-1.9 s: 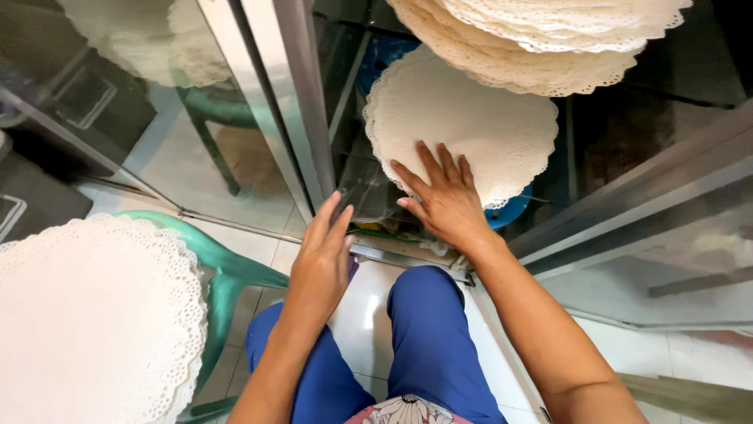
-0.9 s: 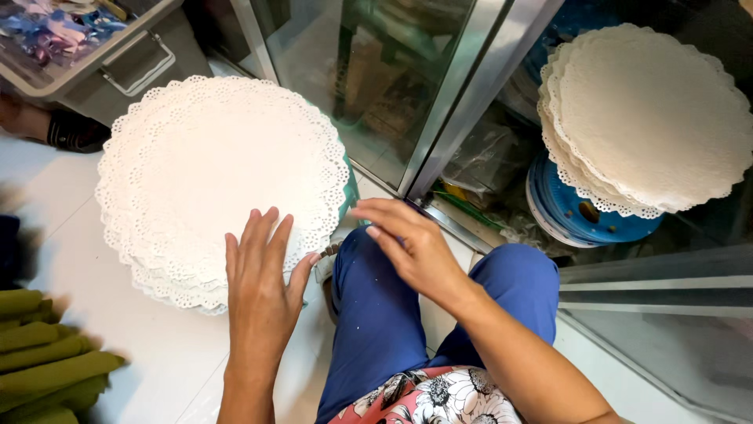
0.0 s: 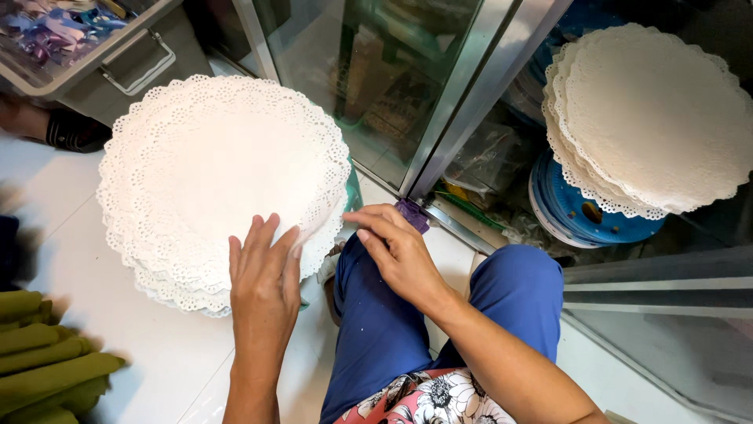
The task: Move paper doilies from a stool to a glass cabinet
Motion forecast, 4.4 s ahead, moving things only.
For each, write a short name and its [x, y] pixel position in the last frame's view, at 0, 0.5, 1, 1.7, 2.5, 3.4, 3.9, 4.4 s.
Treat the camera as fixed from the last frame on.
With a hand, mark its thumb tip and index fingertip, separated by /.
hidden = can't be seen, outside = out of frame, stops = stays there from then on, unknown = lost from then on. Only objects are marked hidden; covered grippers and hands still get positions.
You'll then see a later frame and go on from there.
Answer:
white lace paper doily: [245, 172] [255, 177] [309, 210] [345, 208] [607, 159] [653, 122] [658, 116] [666, 116]
left hand: [297, 253]/[298, 233] [295, 261]/[297, 246] [367, 302]/[363, 282] [252, 244]/[203, 210] [500, 190]/[497, 163] [582, 167]/[586, 137] [597, 188]/[613, 156] [582, 195]/[597, 166]
right hand: [362, 232]/[344, 218] [385, 206]/[354, 205] [386, 207]/[385, 173] [438, 205]/[433, 168] [683, 167]/[696, 142] [711, 152]/[730, 130] [698, 158]/[736, 132] [702, 167]/outside

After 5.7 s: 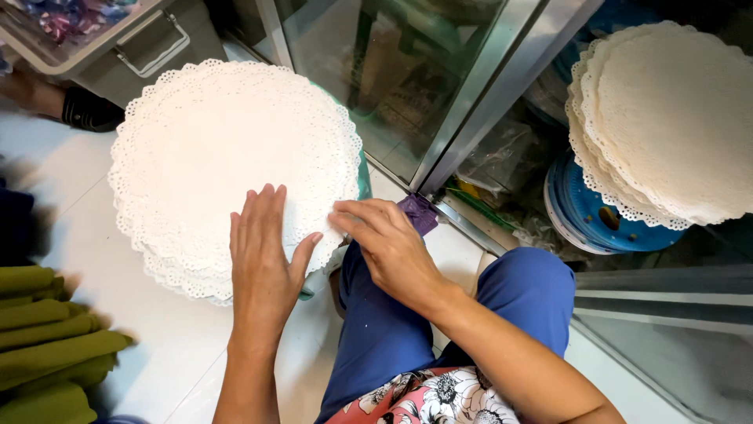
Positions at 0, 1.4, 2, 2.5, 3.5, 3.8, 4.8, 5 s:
white lace paper doily: [249, 163] [258, 174] [262, 176] [230, 209] [231, 225] [353, 201] [701, 130] [688, 129]
left hand: [321, 234]/[282, 189] [310, 256]/[315, 246] [346, 283]/[339, 267] [200, 247]/[135, 223] unknown
right hand: [359, 235]/[330, 217] [370, 218]/[350, 194] [350, 202]/[340, 177] [356, 210]/[345, 207] [406, 217]/[410, 176] [509, 202]/[534, 144] outside outside

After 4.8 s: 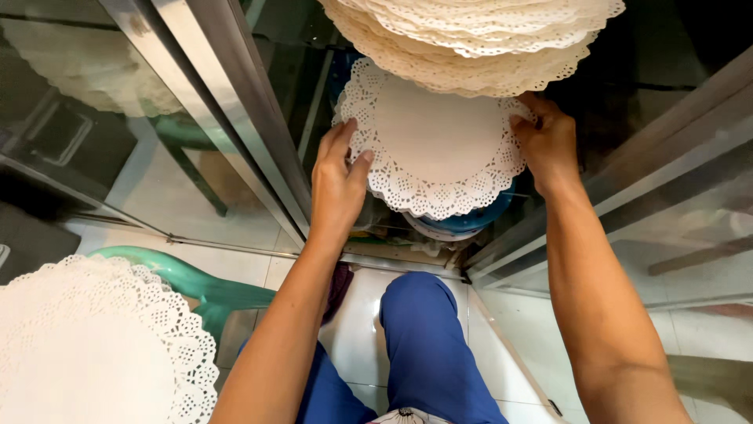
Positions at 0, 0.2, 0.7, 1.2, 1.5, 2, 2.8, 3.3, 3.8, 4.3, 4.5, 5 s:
white lace paper doily: [88, 365] [88, 365] [88, 365] [88, 365] [88, 365] [88, 365] [40, 399] [15, 407] outside [88, 415] [138, 357] [329, 246]
left hand: [367, 152]/[354, 121] [379, 152]/[363, 115] [381, 160]/[362, 121] [367, 198]/[344, 161] [300, 284]/[276, 253] [226, 417]/[172, 392] outside outside outside outside outside [230, 334]/[215, 309]
right hand: [516, 119]/[520, 99] [514, 117]/[519, 97] [456, 164]/[463, 135] [441, 183]/[446, 151] [390, 218]/[382, 189] [236, 358]/[223, 335] [190, 368]/[180, 344] [183, 376]/[173, 367] [181, 370]/[176, 319] [193, 364]/[199, 279] [243, 326]/[233, 282] [414, 230]/[405, 201]

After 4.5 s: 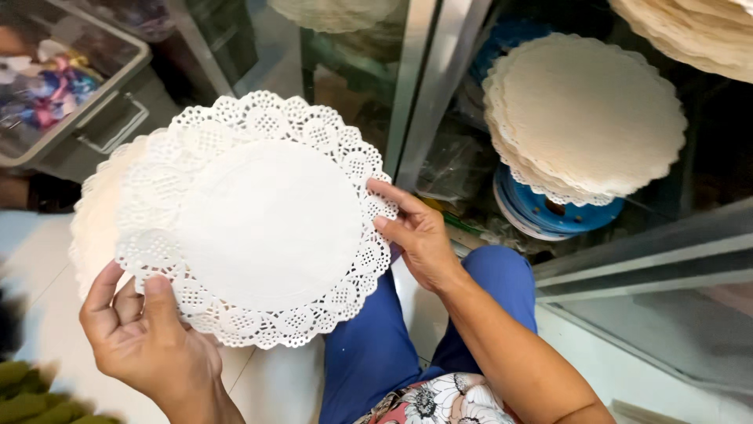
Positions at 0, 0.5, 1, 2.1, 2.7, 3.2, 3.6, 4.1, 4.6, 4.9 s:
white lace paper doily: [268, 221] [449, 189] [571, 127] [572, 123] [574, 120] [579, 118] [578, 118] [578, 119] [588, 113] [590, 112]
left hand: [155, 277]/[117, 272] [370, 221]/[362, 196] [505, 136]/[503, 103] [509, 127]/[507, 107] [564, 183]/[570, 165] [559, 174]/[562, 168] [562, 171]/[561, 168] [562, 172]/[561, 170] [562, 175]/[560, 172] [564, 184]/[570, 169]
right hand: [375, 221]/[373, 183] [541, 197]/[540, 168] [662, 146]/[677, 120] [643, 141]/[666, 118] [658, 136]/[675, 116] [682, 137]/[695, 116] [685, 141]/[703, 120] [669, 153]/[693, 130] [672, 159]/[691, 136] [673, 152]/[691, 120]

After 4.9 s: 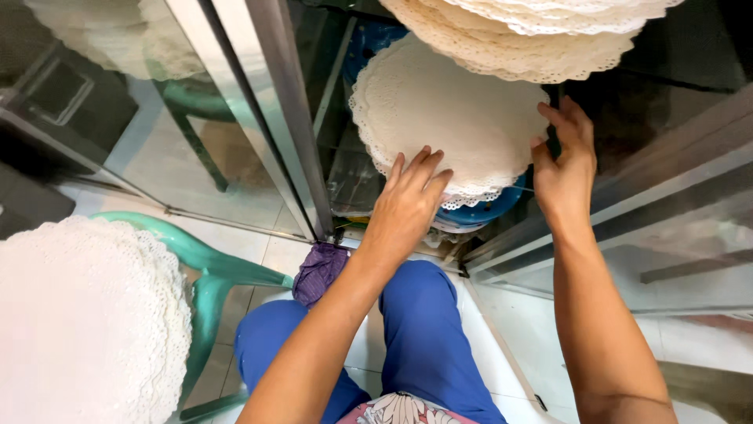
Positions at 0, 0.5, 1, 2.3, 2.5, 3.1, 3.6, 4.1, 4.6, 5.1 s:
white lace paper doily: [68, 325] [68, 325] [68, 325] [29, 351] [1, 366] [36, 359] [111, 354] [281, 250] [433, 141] [455, 111]
left hand: [446, 193]/[448, 175] [286, 287]/[271, 262] [128, 405]/[68, 384] outside/[56, 406] outside outside outside [215, 342]/[211, 320] [354, 185]/[342, 166] [383, 139]/[370, 105]
right hand: [539, 135]/[545, 102] [376, 220]/[356, 204] [214, 357]/[167, 366] [213, 355]/[160, 356] [182, 356]/[152, 340] [197, 332]/[191, 295] [223, 321]/[220, 278] [379, 233]/[379, 193] [519, 156]/[522, 127] [533, 120]/[533, 100]

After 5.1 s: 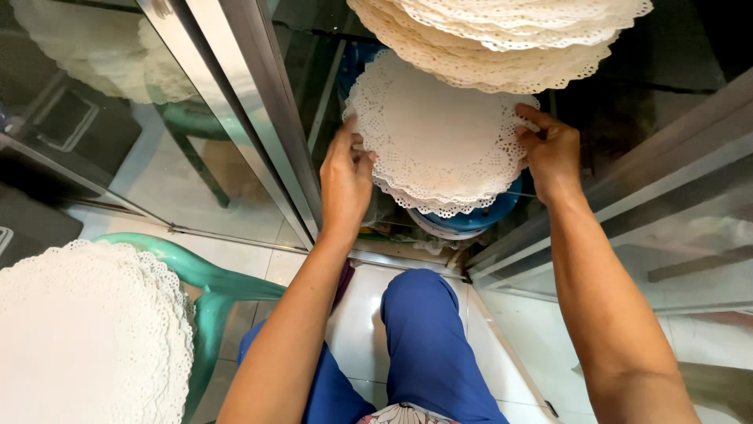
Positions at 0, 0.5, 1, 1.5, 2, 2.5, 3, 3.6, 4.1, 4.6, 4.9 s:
white lace paper doily: [71, 347] [71, 347] [71, 347] [71, 347] [71, 347] [71, 347] [71, 347] [68, 361] [42, 375] outside outside
left hand: [370, 155]/[356, 123] [378, 158]/[376, 144] [315, 245]/[310, 218] [110, 410]/[90, 388] [132, 415]/[93, 395] [155, 409]/[102, 386] [157, 409]/[106, 384] [164, 399]/[107, 381] [90, 416]/[92, 396] outside outside
right hand: [519, 129]/[519, 109] [522, 131]/[521, 109] [489, 147]/[484, 117] [293, 289]/[262, 280] [201, 385]/[155, 391] [209, 376]/[166, 380] [212, 373]/[165, 379] [202, 374]/[137, 385] [211, 370]/[145, 379] [194, 371]/[148, 361] [184, 350]/[184, 285]

